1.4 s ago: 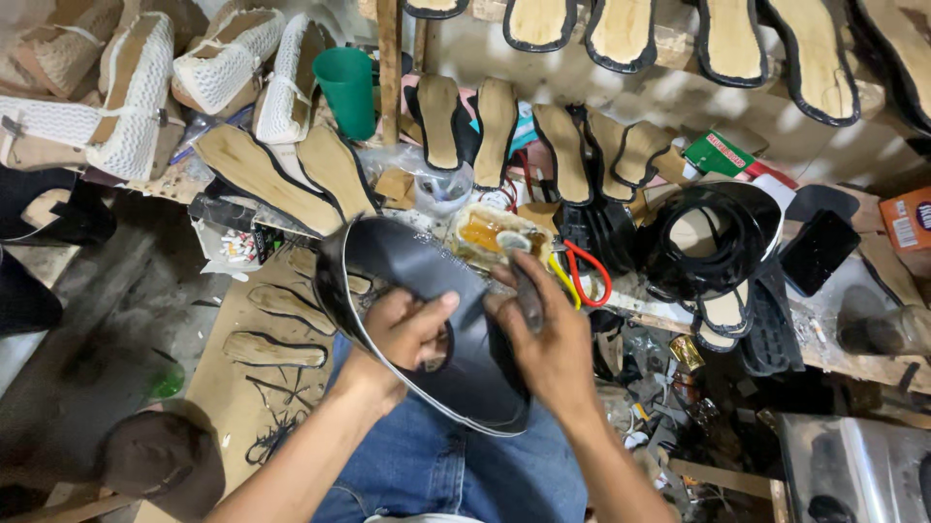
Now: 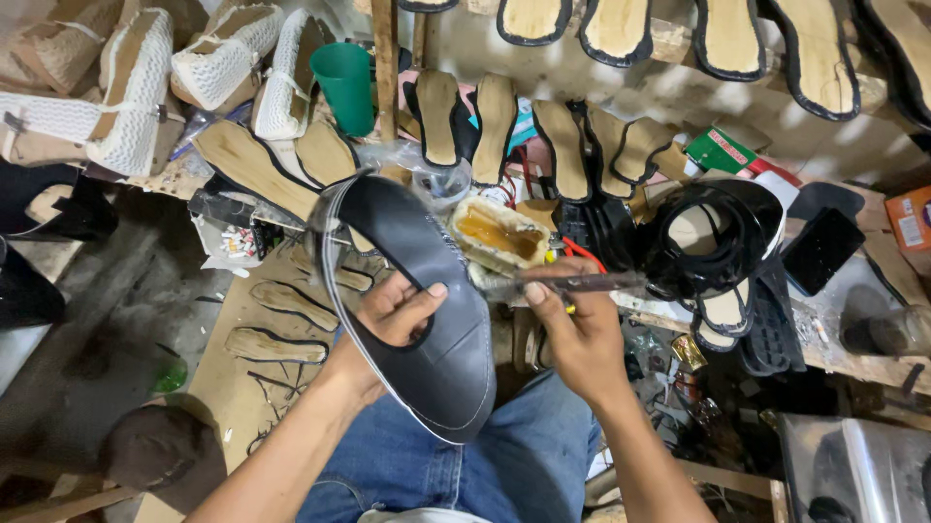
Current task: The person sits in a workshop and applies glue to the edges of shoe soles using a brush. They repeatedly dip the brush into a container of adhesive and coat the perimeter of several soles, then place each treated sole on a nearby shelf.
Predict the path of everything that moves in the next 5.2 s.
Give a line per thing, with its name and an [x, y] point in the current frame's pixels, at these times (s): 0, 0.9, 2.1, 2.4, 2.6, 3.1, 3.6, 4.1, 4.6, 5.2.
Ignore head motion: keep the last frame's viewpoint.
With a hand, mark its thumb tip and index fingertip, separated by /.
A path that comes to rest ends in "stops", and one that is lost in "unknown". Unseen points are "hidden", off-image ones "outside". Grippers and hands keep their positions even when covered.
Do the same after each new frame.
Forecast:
black leather shoe upper: [429, 276] [363, 277] [349, 282] [330, 285] [336, 283] [410, 337] [445, 352] [441, 310] [436, 346] [411, 299]
glue brush with dark handle: [560, 283] [553, 201] [568, 275] [551, 287] [553, 281] [565, 202] [568, 264] [512, 305] [557, 278] [509, 343]
left hand: [437, 291]/[448, 280] [418, 301]/[424, 307] [419, 308]/[436, 316] [401, 295]/[422, 306] [396, 287]/[415, 298] [413, 296]/[403, 297] [449, 310]/[452, 283] [428, 274]/[434, 264] [445, 306]/[440, 307] [409, 261]/[391, 292]
right hand: [534, 290]/[528, 280] [531, 219]/[552, 224] [538, 277]/[530, 262] [515, 296]/[516, 287] [516, 292]/[513, 295] [535, 214]/[547, 216] [541, 271]/[540, 249] [479, 327]/[518, 267] [526, 280]/[523, 262] [486, 350]/[483, 327]

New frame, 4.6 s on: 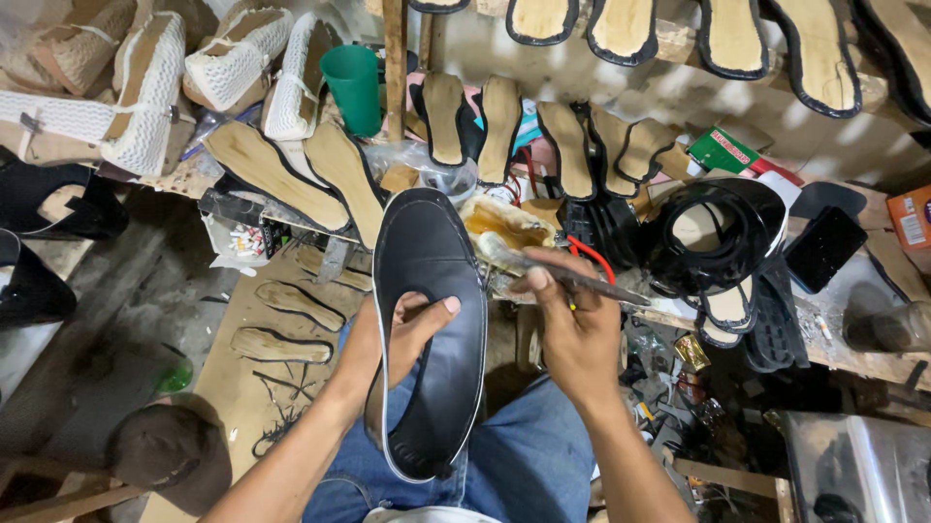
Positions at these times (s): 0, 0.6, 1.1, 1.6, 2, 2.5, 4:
black leather shoe upper: [444, 341] [419, 295] [414, 313] [386, 293] [381, 263] [364, 275] hidden
glue brush with dark handle: [563, 273] [516, 338] [518, 319] [514, 359] [503, 296] [492, 220] [721, 295]
left hand: [452, 301]/[447, 303] [417, 258]/[399, 288] [427, 281]/[421, 292] [408, 257]/[412, 256] [363, 252]/[359, 249] [338, 310]/[333, 289] [193, 241]/[182, 230]
right hand: [533, 275]/[530, 257] [493, 344]/[491, 322] [499, 334]/[498, 330] [487, 376]/[479, 362] [425, 371]/[548, 268] [438, 303]/[526, 200] [656, 301]/[763, 291]

